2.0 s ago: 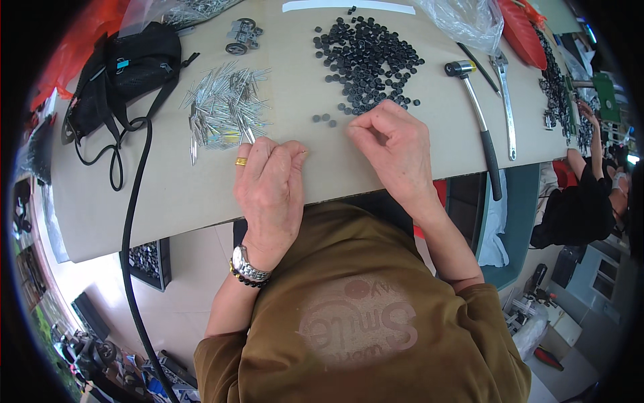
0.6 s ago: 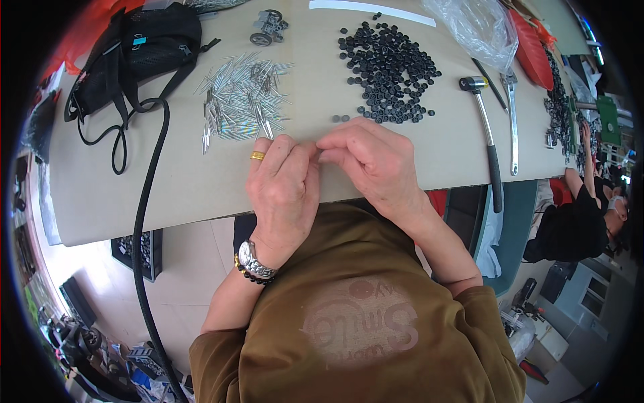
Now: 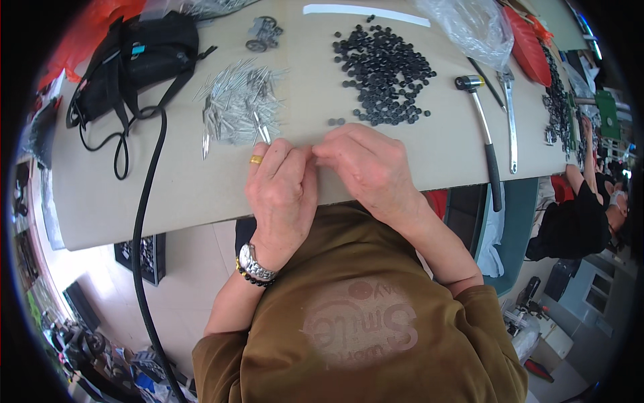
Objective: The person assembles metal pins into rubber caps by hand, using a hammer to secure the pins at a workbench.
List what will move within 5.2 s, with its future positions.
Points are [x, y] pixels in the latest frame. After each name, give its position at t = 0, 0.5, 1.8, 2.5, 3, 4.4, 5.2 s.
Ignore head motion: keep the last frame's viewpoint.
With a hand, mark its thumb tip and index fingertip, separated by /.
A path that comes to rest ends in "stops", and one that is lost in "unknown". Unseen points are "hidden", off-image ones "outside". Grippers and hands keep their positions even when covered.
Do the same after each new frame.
mallet with yellow tip and black grip: [486, 136] [492, 143] [394, 180] [409, 161] [473, 139] [478, 143] [478, 143]
small black cap 1: hidden [299, 155] hidden [317, 142] [311, 47] [351, 15] [351, 15]
small black cap 2: hidden hidden hidden hidden [343, 135] [331, 147] [326, 148]
left hand: [304, 163]/[310, 156] [294, 158]/[292, 154] [306, 154]/[306, 147] [307, 151]/[309, 144] [309, 56]/[305, 55] [259, 104]/[258, 105] [317, 138]/[313, 137]
right hand: [325, 160]/[323, 152] [456, 113]/[476, 92] [379, 177]/[364, 145] [400, 162]/[382, 121] [467, 128]/[473, 106] [338, 152]/[336, 142] [444, 131]/[446, 123]

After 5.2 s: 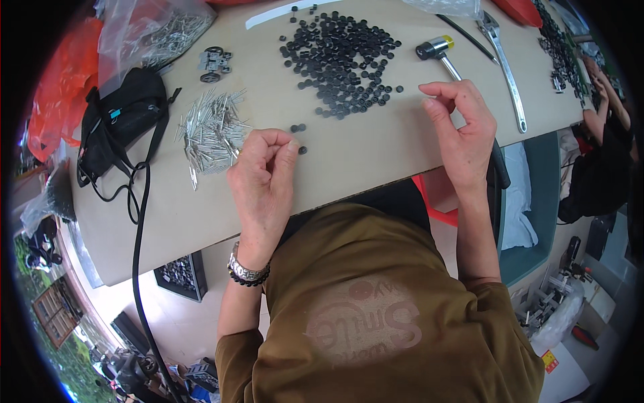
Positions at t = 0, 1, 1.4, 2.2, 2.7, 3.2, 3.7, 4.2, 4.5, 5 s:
mallet with yellow tip and black grip: [473, 106] [473, 106] [473, 106] [473, 106] [473, 106] [467, 103] [395, 165] [385, 164] [401, 143] [472, 102]
small black cap 3: [302, 127] [302, 127] hidden hidden hidden [304, 152] [306, 146] [308, 144] [309, 143] [255, 17]
left hand: [291, 143]/[287, 143] [295, 148]/[293, 149] [300, 150]/[299, 146] [304, 155]/[303, 144] [302, 156]/[302, 144] [300, 154]/[298, 149] [301, 152]/[299, 144] [303, 151]/[301, 146] [301, 149]/[299, 144] [263, 24]/[247, 19]
right hand: [428, 101]/[426, 92] [363, 111]/[358, 101] [314, 131]/[310, 124] [319, 152]/[315, 143] [320, 152]/[315, 143] [450, 87]/[457, 66] [384, 159]/[354, 127] [373, 162]/[339, 127] [388, 133]/[360, 100] [461, 81]/[461, 60]

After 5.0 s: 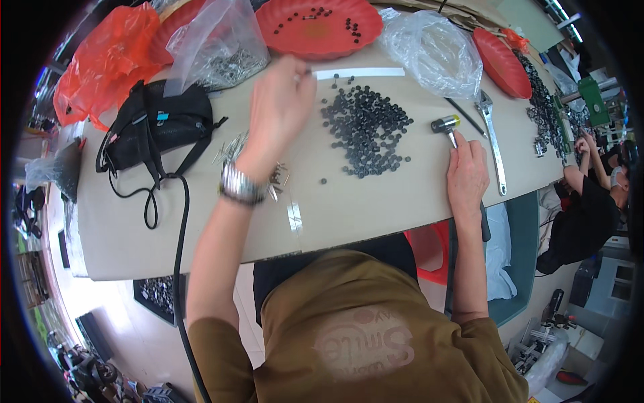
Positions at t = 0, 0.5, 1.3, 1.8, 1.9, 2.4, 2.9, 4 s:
small black cap 3: [308, 73] [339, 75] stops
left hand: [315, 82]/[301, 73] [288, 163]/[276, 159] [274, 164]/[277, 165] [270, 135]/[279, 146] [248, 97]/[258, 107] [200, 60]/[201, 57] [255, 198]/[251, 195] [256, 211]/[238, 190]
right hand: [456, 152]/[458, 134] [448, 150]/[450, 133] [330, 185]/[327, 173] [336, 181]/[335, 175] [336, 182]/[335, 175] [341, 163]/[339, 159] [243, 100]/[247, 95] unknown

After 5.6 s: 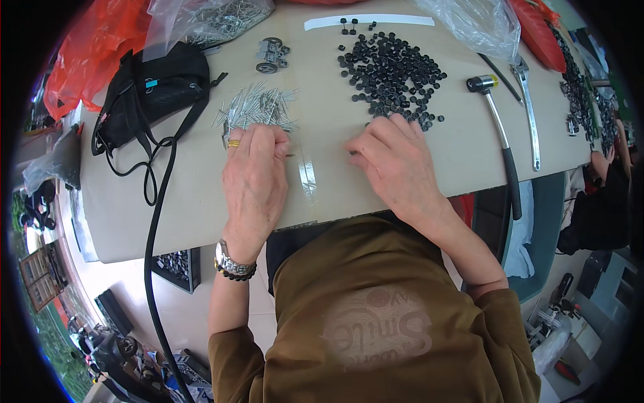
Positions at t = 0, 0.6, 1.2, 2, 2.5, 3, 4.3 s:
thin metal pin: [288, 155] [307, 135] [319, 156] [344, 160] hidden hidden hidden
left hand: [281, 146]/[282, 142] [297, 132]/[316, 116] [304, 139]/[324, 137] [335, 151]/[341, 147] [343, 150]/[343, 140] [340, 148]/[342, 141] [324, 166]/[345, 147]
right hand: [359, 159]/[356, 149] [440, 131]/[439, 122] [494, 124]/[494, 115] [434, 146]/[431, 138] [443, 143]/[444, 137] [448, 143]/[449, 138] [439, 142]/[441, 137]

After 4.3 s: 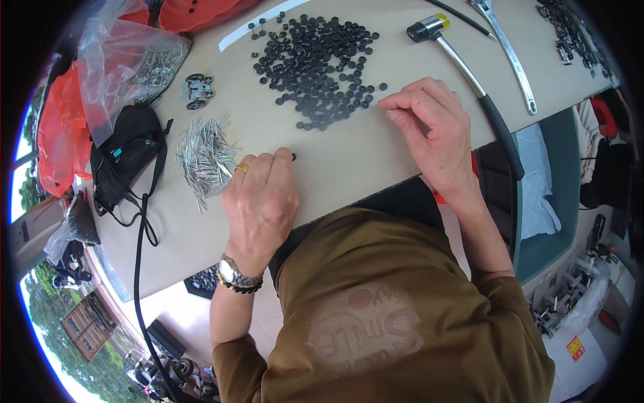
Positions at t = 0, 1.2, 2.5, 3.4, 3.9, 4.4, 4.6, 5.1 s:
left hand: [276, 176]/[287, 152] [298, 161]/[299, 158] [311, 155]/[302, 147] [287, 155]/[282, 162] [287, 154]/[284, 162] [292, 152]/[284, 159] [293, 152]/[284, 161] [287, 155]/[284, 163]
right hand: [392, 112]/[390, 107] [347, 134]/[348, 135] [316, 154]/[313, 147] [294, 159]/[299, 154] stops

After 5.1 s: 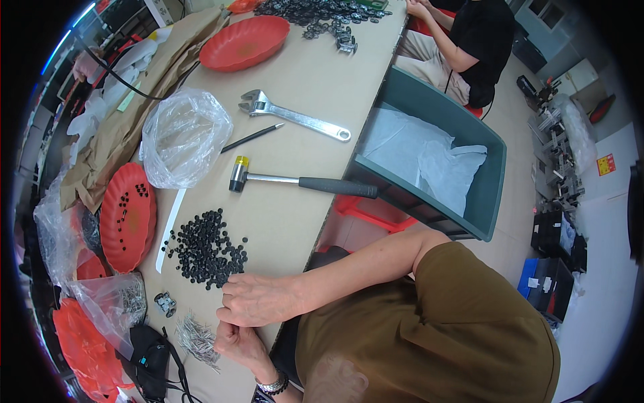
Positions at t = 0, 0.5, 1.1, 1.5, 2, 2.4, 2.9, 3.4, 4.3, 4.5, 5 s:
mallet with yellow tip and black grip: [295, 181] [295, 181] [295, 181] [295, 181] [295, 181] [295, 181] [295, 181] [286, 183] [274, 282] [262, 256] [303, 187]
small black cap 5: hidden hidden hidden hidden hidden hidden [246, 303] [246, 299] [242, 296] [241, 296] [197, 276]
left hand: [239, 311]/[242, 316] [239, 309]/[242, 317] [239, 311]/[242, 319] [241, 307]/[243, 318] [240, 308]/[242, 317] [245, 310]/[241, 317] [246, 305]/[241, 304] [244, 302]/[241, 301] [245, 303]/[244, 303] [244, 301]/[242, 302] [199, 281]/[194, 282]
right hand: [241, 314]/[242, 310] [241, 315]/[242, 311] [242, 318]/[240, 314] [242, 318]/[239, 311] [243, 317]/[244, 310] [248, 315]/[242, 312] [243, 287]/[227, 282] [271, 185]/[254, 176] [270, 287]/[239, 286] [260, 258]/[227, 256] [283, 184]/[268, 171]

